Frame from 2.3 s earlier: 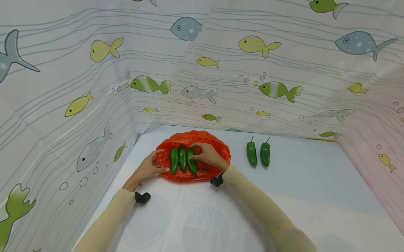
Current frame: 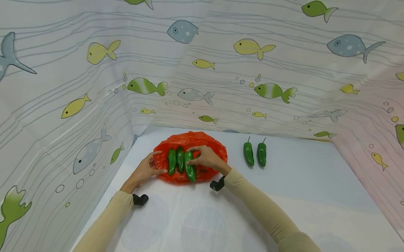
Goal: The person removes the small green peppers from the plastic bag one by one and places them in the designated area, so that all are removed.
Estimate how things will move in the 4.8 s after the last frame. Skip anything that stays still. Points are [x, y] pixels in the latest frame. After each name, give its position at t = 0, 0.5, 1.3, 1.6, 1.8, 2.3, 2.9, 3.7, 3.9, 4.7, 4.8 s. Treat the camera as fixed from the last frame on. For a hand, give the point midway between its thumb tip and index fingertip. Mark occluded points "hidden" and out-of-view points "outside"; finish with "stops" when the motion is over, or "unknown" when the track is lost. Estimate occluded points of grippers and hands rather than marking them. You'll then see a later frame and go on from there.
small green pepper: [190, 167] [192, 167] [200, 162] [203, 161] [206, 160] [213, 158] [221, 157] [234, 157] [238, 156] [252, 156] [253, 156]
right hand: [182, 158] [184, 158] [192, 153] [196, 152] [199, 151] [206, 149] [215, 148] [229, 147] [233, 146] [247, 146] [249, 146]

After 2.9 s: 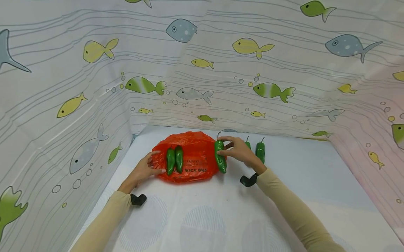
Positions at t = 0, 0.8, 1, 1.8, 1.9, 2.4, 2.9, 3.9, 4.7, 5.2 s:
small green pepper: [220, 157] [233, 156] [237, 156] [250, 155] [251, 155] [259, 154] [268, 155] stops
right hand: [214, 147] [227, 146] [231, 145] [246, 145] [248, 145] [256, 145] [265, 145] [268, 147] [269, 147] [270, 142]

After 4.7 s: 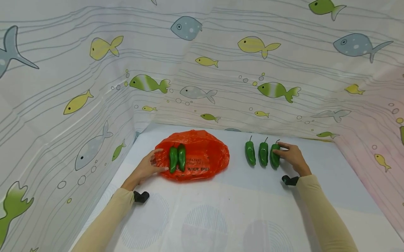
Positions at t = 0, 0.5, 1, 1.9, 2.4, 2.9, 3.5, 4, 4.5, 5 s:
right hand: [273, 147] [274, 143] [265, 139] [239, 140] [223, 141] [206, 145] [192, 151] [186, 151] [179, 150] [177, 149]

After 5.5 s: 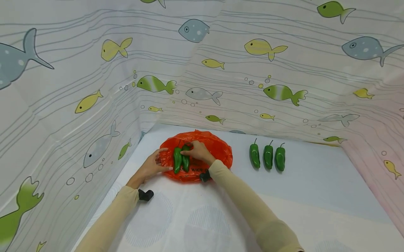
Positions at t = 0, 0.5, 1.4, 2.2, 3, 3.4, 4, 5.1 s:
small green pepper: [186, 158] [188, 158] [192, 159] [194, 159] [196, 162] [200, 159] [204, 155] [216, 152]
right hand: [179, 150] [181, 151] [182, 149] [185, 149] [186, 151] [190, 148] [196, 143] [210, 140]

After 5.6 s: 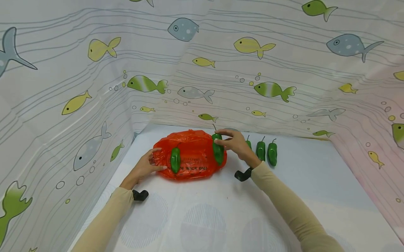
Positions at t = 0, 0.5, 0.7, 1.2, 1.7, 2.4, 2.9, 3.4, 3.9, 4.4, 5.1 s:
small green pepper: [218, 150] [227, 150] [231, 150] [243, 150] [253, 149] [269, 151] [278, 153] [284, 156] [287, 158] stops
right hand: [212, 138] [221, 138] [226, 138] [239, 137] [251, 138] [267, 139] [276, 140] [282, 143] [284, 146] stops

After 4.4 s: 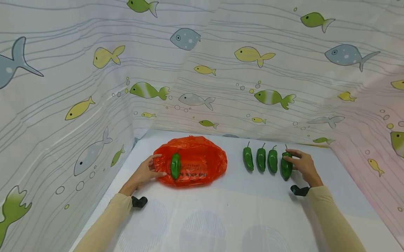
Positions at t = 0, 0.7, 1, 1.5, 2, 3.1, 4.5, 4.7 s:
right hand: [283, 154] [283, 154] [282, 155] [283, 153] [276, 147] [231, 144] [184, 159] [180, 160]

